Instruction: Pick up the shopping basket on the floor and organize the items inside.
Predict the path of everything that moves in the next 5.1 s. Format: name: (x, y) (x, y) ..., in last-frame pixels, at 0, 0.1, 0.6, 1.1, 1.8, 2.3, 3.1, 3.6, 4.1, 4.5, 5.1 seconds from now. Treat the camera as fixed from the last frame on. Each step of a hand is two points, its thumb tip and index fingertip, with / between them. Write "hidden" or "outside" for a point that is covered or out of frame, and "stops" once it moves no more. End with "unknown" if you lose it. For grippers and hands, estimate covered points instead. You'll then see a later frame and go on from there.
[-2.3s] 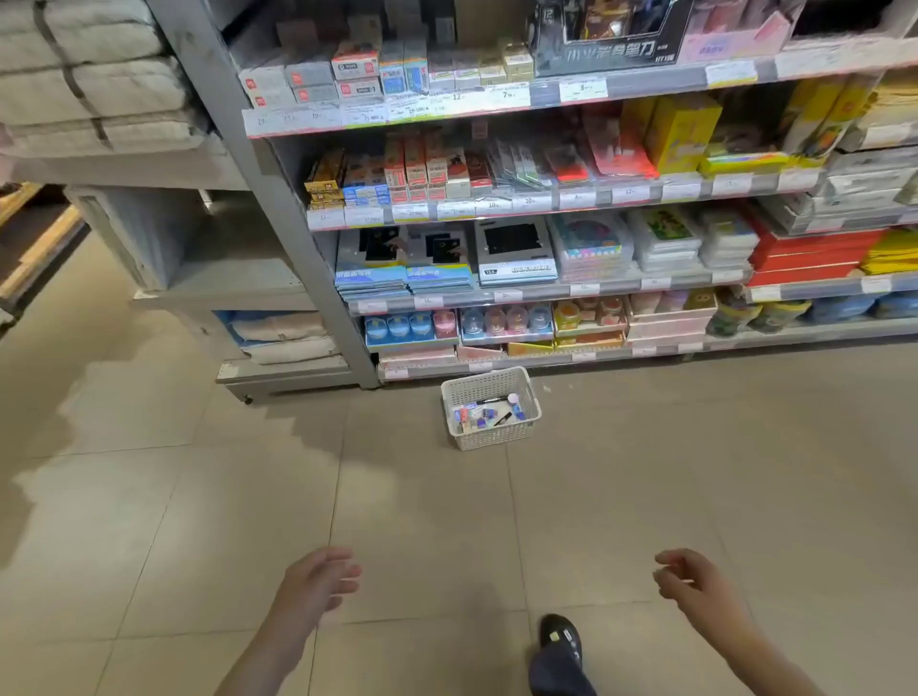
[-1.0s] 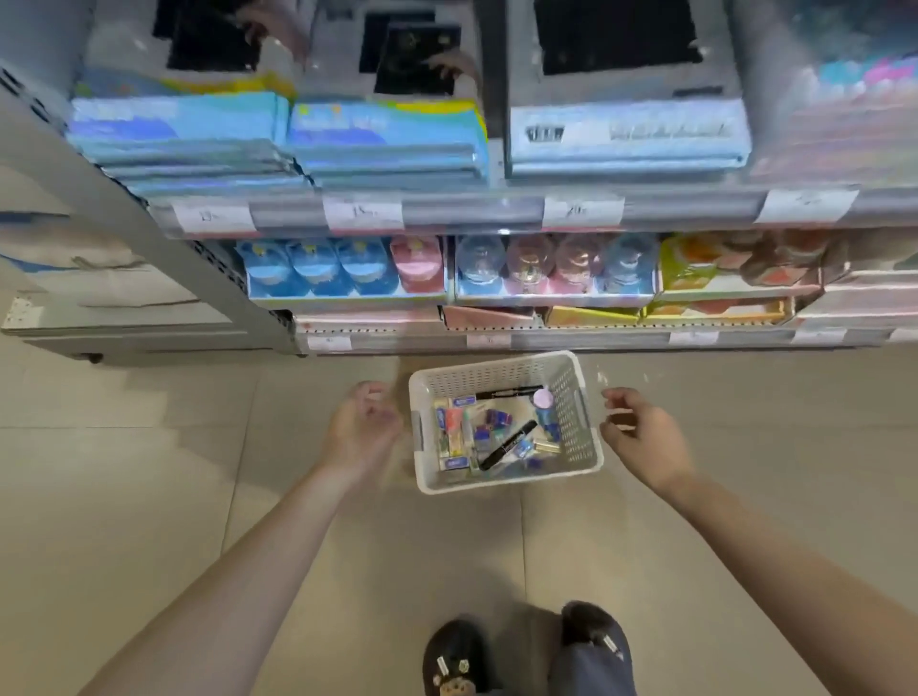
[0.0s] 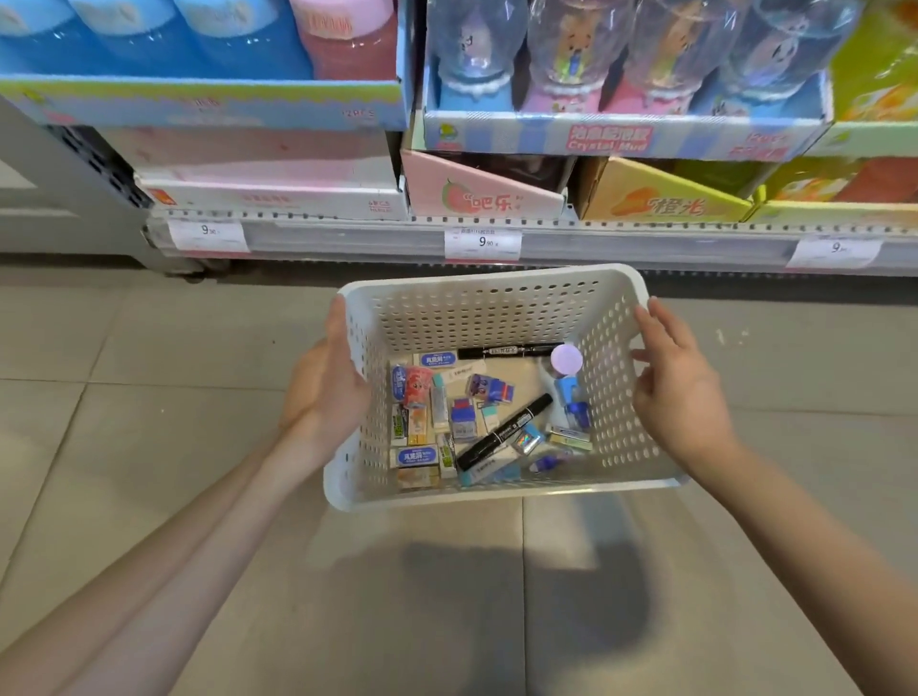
white perforated plastic basket: (499, 387) (498, 394) (507, 424) stops
black marker pen: (503, 432) (503, 432) (503, 432) (503, 432) (503, 432) (504, 475) (498, 440) (514, 394) (538, 391) (531, 391) (522, 383)
small purple cup with pale lid: (567, 360) (567, 360) (567, 360) (571, 394) (582, 476) (572, 475) stops
left hand: (348, 367)/(334, 286) (345, 372)/(331, 292) (351, 387)/(338, 316) (357, 388)/(338, 315) (354, 390)/(339, 315) stops
right hand: (653, 372)/(636, 306) (655, 380)/(636, 316) (670, 419)/(651, 353) (577, 385)/(562, 366) (571, 491)/(581, 460) (553, 413)/(550, 419) (541, 436)/(530, 423) (566, 400)/(557, 399) (512, 411)/(512, 412) (513, 395)/(512, 387) (532, 376)/(524, 368)

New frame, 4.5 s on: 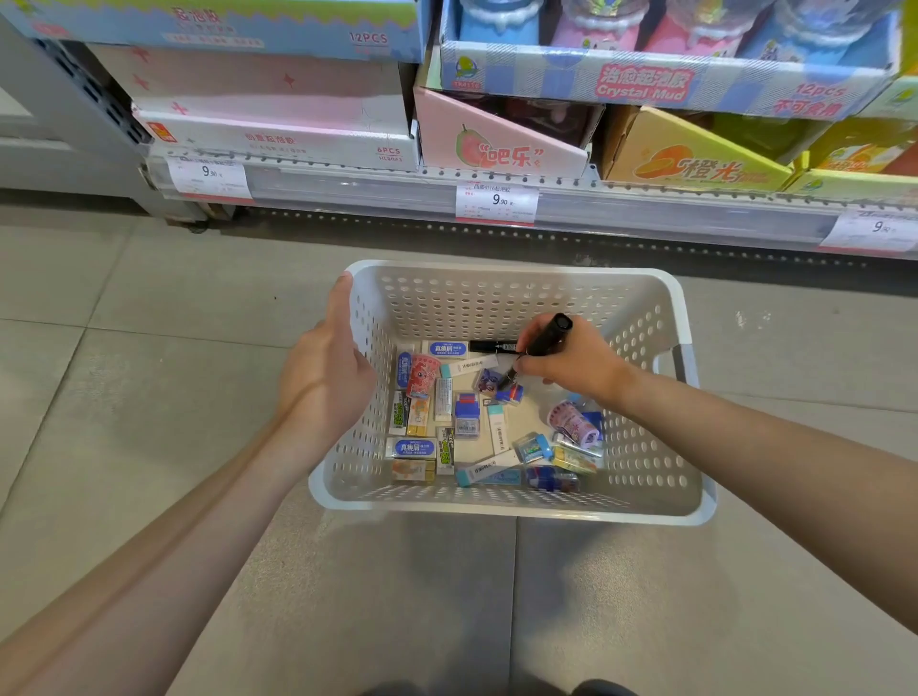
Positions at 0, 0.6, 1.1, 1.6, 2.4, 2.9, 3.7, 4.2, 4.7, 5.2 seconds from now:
black marker pen: (536, 349) (527, 341) (516, 351) (518, 355) (536, 364) (536, 364) (506, 366) (502, 363) stops
right hand: (518, 364)/(517, 356) (539, 345)/(531, 336) (542, 359)/(532, 345) (565, 351)/(547, 348) (476, 390)/(463, 355) (470, 412)/(446, 382) (494, 386)/(475, 348) (553, 363)/(540, 364) (548, 356)/(529, 346) (555, 353)/(541, 353)

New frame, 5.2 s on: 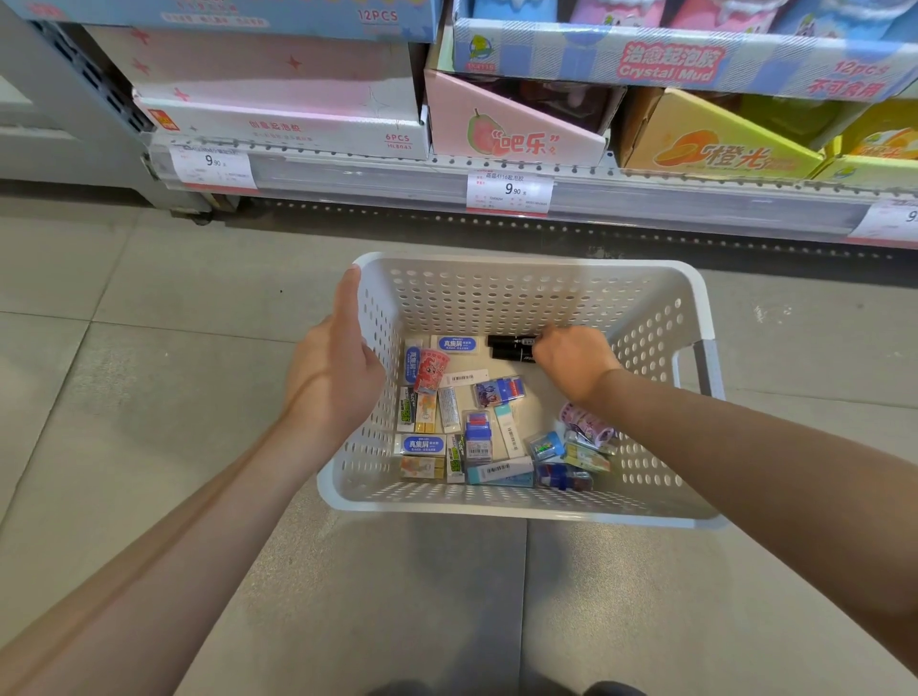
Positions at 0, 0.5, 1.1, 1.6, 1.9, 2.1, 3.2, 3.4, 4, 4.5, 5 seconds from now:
black marker pen: (516, 354) (538, 358) stops
small purple cup with pale lid: (585, 423) (585, 423) (503, 397) (438, 376) (440, 406) (445, 415) (458, 406) (466, 402) (458, 346) (471, 343) (471, 342)
right hand: (568, 349)/(553, 348) (574, 353)/(565, 348) (522, 405)/(539, 388) (431, 396)/(444, 369) (435, 423)/(444, 394) (437, 431)/(446, 401) (444, 413)/(455, 393) (451, 408)/(460, 387) (451, 368)/(460, 345) (469, 347)/(480, 329) (461, 356)/(489, 332)

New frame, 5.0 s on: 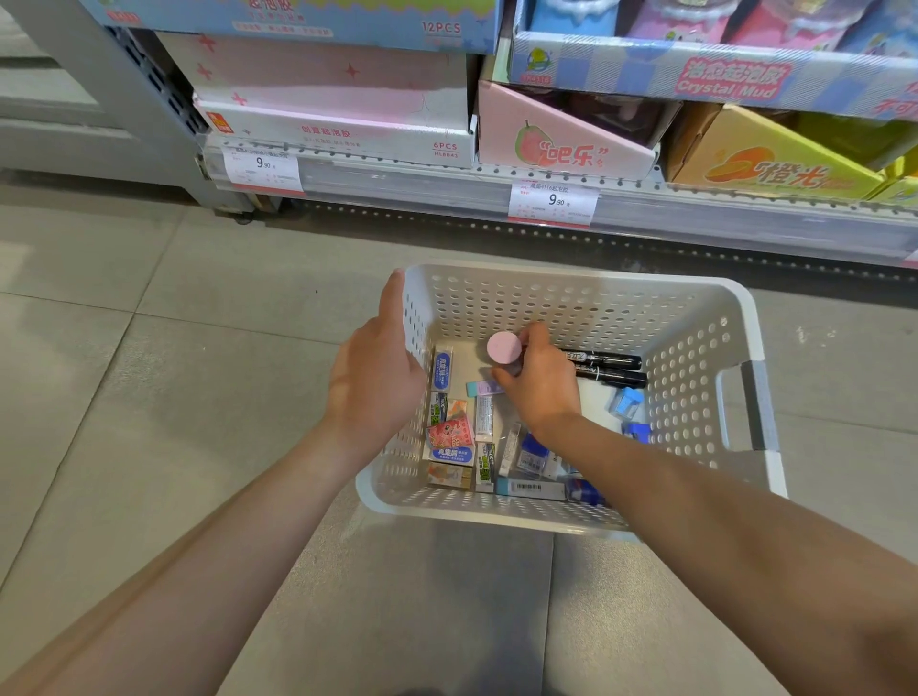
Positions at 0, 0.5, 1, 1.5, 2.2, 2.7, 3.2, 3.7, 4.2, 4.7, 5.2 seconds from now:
small red-pink cup with pink lid: (450, 432) (449, 432) (442, 409) (463, 345) (467, 350) stops
right hand: (493, 364)/(523, 341) (460, 420)/(472, 392) (451, 422)/(451, 392) (469, 360)/(466, 339) (499, 389)/(478, 366) (496, 389)/(476, 359) (495, 383)/(477, 354) (492, 372)/(489, 340) (520, 372)/(511, 351) (521, 376)/(511, 354) (490, 420)/(482, 407)

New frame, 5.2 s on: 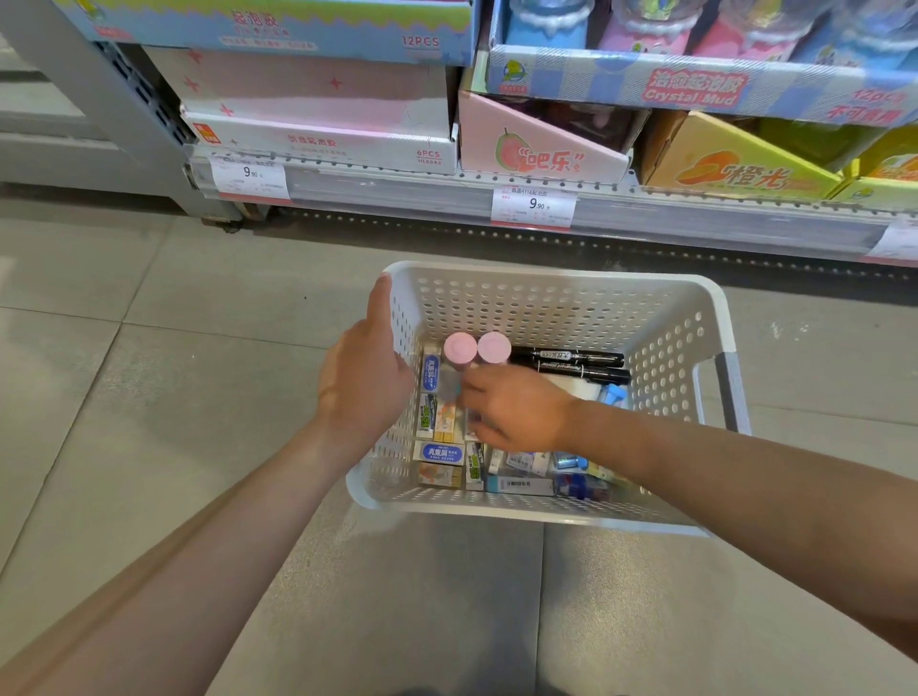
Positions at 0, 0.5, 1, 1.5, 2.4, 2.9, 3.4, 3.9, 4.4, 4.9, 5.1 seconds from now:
white eraser with blue label: (440, 452) (440, 452) (440, 452) (445, 451) (484, 451) (480, 443) (461, 445) (427, 462) (434, 460) (434, 459) (424, 459)
right hand: (478, 419)/(471, 407) (507, 439)/(496, 440) (450, 454)/(441, 428) (488, 460)/(458, 458) (522, 446)/(462, 443) (471, 431)/(460, 427) (465, 436)/(454, 418) (438, 436)/(437, 428) (457, 439)/(416, 408) (446, 441)/(453, 423) (441, 438)/(445, 432)

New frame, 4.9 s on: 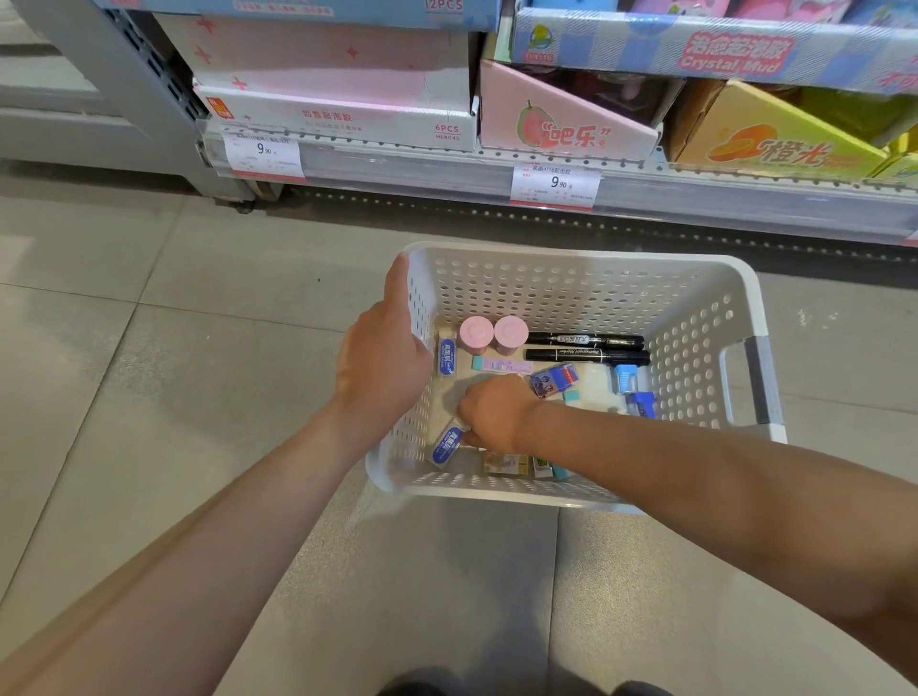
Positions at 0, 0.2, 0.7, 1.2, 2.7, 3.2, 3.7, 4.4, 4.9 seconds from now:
white eraser with blue label: (446, 356) (446, 356) (446, 356) (444, 367) (459, 436) (458, 448) stops
right hand: (461, 426)/(467, 408) (456, 423)/(459, 417) (445, 428)/(445, 404) (459, 407)/(449, 379) (452, 451)/(458, 417) (473, 421)/(462, 416) (501, 441)/(471, 429) (498, 440)/(460, 420) (500, 458)/(486, 458)

